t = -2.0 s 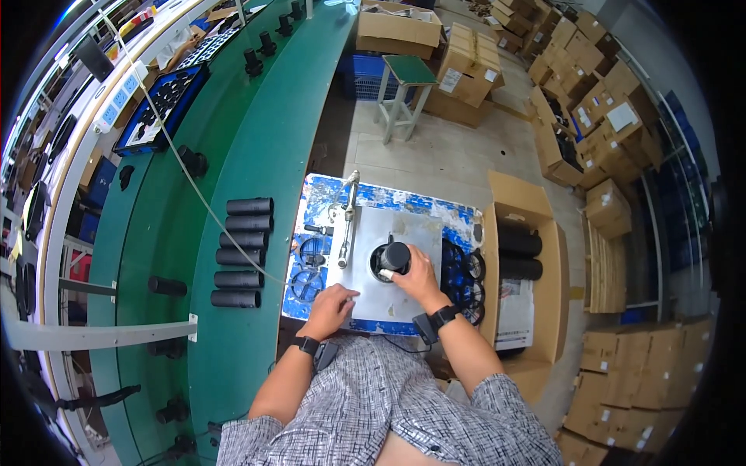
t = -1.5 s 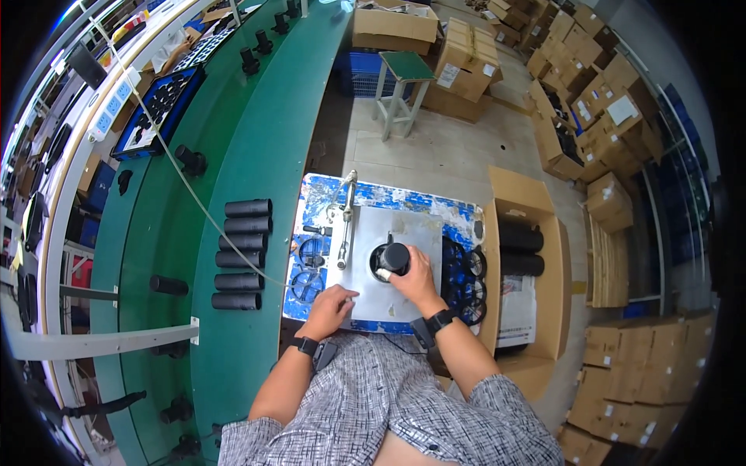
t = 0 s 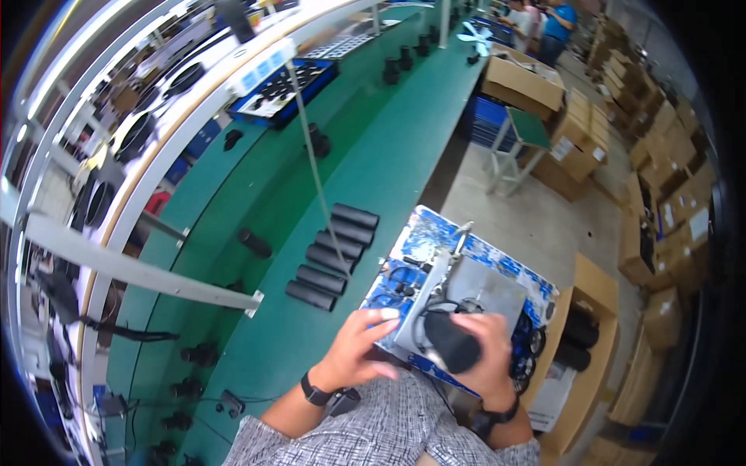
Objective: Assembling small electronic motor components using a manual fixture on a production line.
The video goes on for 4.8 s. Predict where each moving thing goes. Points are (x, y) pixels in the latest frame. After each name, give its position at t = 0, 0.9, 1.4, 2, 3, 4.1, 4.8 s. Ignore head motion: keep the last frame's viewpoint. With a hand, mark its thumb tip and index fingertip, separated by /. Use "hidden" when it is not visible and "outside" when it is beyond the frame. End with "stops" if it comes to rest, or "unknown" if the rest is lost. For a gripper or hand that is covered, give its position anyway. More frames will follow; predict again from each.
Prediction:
black tube with ring base: (450, 339) (275, 227) (322, 203) stops
black spoked plastic ring: hidden hidden (518, 329) (534, 342) (462, 330) (469, 313) (470, 317)
left hand: (396, 345)/(395, 313) (275, 211)/(267, 191) (329, 288)/(325, 269) (450, 349)/(463, 334) (449, 334)/(446, 314) (450, 314)/(456, 300) (399, 246)/(403, 257)
right hand: (449, 347)/(472, 318) (491, 395)/(495, 392) (518, 333)/(520, 327) (524, 351)/(530, 345) (459, 340)/(480, 329) (465, 328)/(486, 305) (459, 333)/(489, 307)

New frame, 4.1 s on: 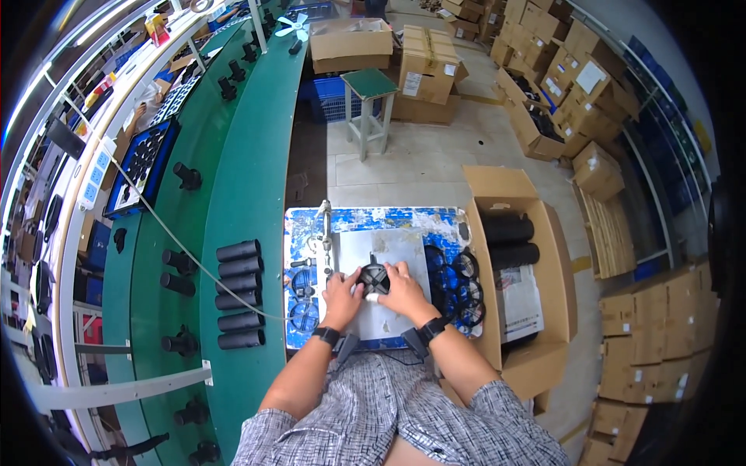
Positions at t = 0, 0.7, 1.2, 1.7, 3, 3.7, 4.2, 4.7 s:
black perforated tube: (177, 283) (177, 283) (177, 283) (177, 283) (172, 263) (399, 265) (381, 280) (379, 277)
left hand: (361, 289)/(358, 273) (286, 255)/(295, 262) (374, 299)/(375, 289) (378, 297)/(377, 292) (162, 249)/(156, 233) (344, 296)/(337, 280) (352, 326)/(353, 314) (352, 327)/(354, 315)
right hand: (381, 294)/(388, 263) (378, 301)/(392, 262) (383, 276)/(387, 261) (388, 272)/(385, 262) (431, 307)/(433, 302) (388, 273)/(396, 257) (381, 291)/(391, 268) (386, 289)/(383, 264)

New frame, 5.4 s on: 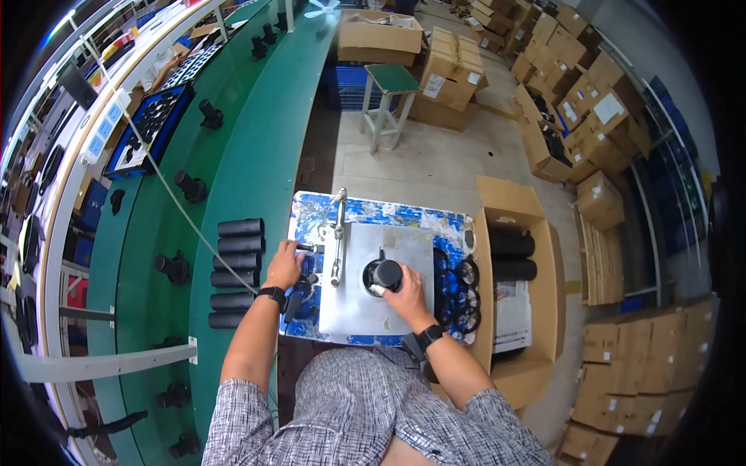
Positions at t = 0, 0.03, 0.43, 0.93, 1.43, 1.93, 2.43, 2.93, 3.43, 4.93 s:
black perforated tube: (387, 274) (388, 274) (388, 274) (147, 391) (136, 316) (160, 300) (177, 277) stops
black spoked plastic ring: (378, 278) (378, 278) (378, 278) (261, 313) (161, 307) (171, 303) (187, 279) stops
black spoked plastic ring: hidden hidden hidden hidden hidden hidden (469, 271) (468, 258) (395, 326) (380, 276)
left hand: (300, 254)/(299, 245) (301, 252)/(299, 243) (300, 269)/(293, 254) (306, 385)/(283, 376) (189, 304)/(165, 295) (159, 299)/(144, 293) (268, 329)/(259, 313) (307, 328)/(305, 317) (381, 318)/(383, 304) (372, 275)/(367, 261)
right hand: (383, 289)/(394, 262) (383, 289)/(394, 262) (383, 287)/(395, 263) (308, 359)/(304, 356) (288, 323)/(276, 303) (443, 335)/(448, 327) (467, 271)/(472, 269) (460, 264)/(458, 264) (399, 316)/(394, 304) (386, 278)/(397, 263)

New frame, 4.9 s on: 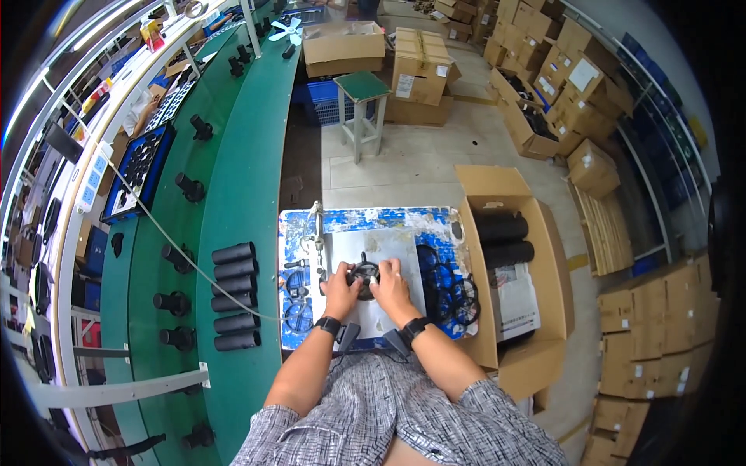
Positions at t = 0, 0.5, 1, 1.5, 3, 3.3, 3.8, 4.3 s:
black perforated tube: (237, 341) (237, 341) (237, 341) (237, 341) (242, 343) (245, 342) (346, 326) (396, 272)
left hand: (360, 280)/(353, 268) (357, 284)/(349, 269) (275, 267)/(284, 272) (341, 292)/(342, 286) (245, 350)/(240, 336) (243, 367)/(233, 349) (355, 345)/(340, 300) (339, 330)/(340, 316)
right hand: (374, 281)/(382, 264) (371, 291)/(377, 260) (364, 302)/(380, 262) (376, 291)/(384, 262) (418, 305)/(421, 298) (409, 309)/(411, 302) (337, 347)/(337, 316) (392, 276)/(395, 271)

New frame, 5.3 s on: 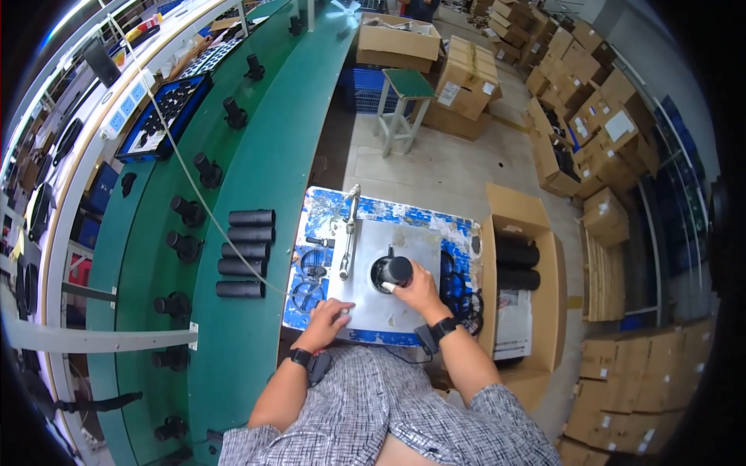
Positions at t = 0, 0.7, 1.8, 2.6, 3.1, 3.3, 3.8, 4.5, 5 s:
black spoked plastic ring: (386, 275) (386, 275) hidden (160, 246) (182, 236) stops
black perforated tube: (397, 270) (395, 270) (257, 323) (149, 238) (171, 232) stops
black tube with ring base: (174, 305) (174, 305) (174, 305) (174, 305) (160, 273) (160, 278) (152, 283) (174, 261) (174, 261)
left hand: (349, 320)/(354, 307) (313, 263)/(314, 253) (275, 325)/(252, 302) (156, 239)/(142, 229) (181, 273)/(165, 268) (183, 278)/(168, 274) (171, 286)/(152, 289) (146, 296)/(149, 310) (155, 286)/(135, 278)
right hand: (394, 284)/(401, 264) (390, 285)/(403, 261) (275, 325)/(259, 299) (431, 341)/(433, 334) (416, 335)/(418, 327) (412, 335)/(413, 328) (408, 346)/(413, 338) (407, 360)/(413, 353) (436, 345)/(438, 341)

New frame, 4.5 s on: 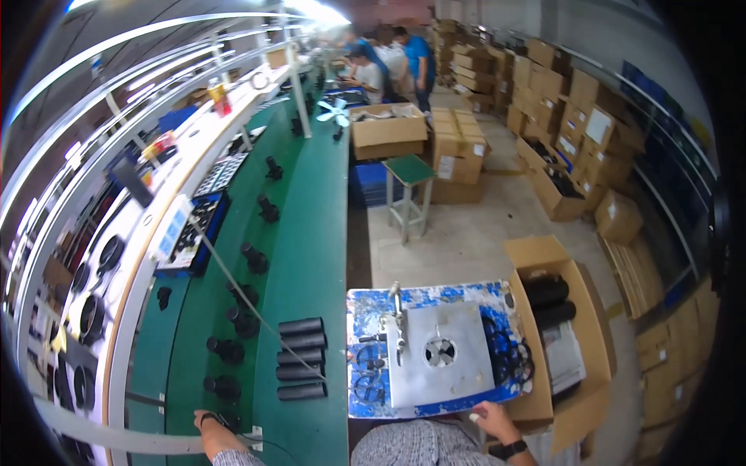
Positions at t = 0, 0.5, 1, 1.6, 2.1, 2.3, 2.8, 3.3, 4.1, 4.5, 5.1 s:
black spoked plastic ring: hidden (515, 361) (514, 365) (512, 365) (440, 386) (442, 375) (445, 362) (432, 349) stops
left hand: (199, 405)/(202, 418) (211, 397)/(190, 390) (332, 410)/(318, 398) (442, 383)/(443, 368) (438, 388)/(431, 379) (440, 380)/(431, 368) (437, 368)/(427, 356) (428, 352)/(417, 345) (397, 357)/(392, 349) (350, 335)/(357, 345) (433, 362)/(434, 358)
right hand: (472, 416)/(476, 409) (495, 396)/(496, 392) (512, 372)/(518, 369) (510, 371)/(500, 367) (462, 385)/(456, 375) (451, 379)/(454, 361) (451, 368)/(460, 350) (437, 352)/(446, 338) (434, 365)/(446, 331) (432, 366)/(447, 332) (439, 344)/(440, 330)

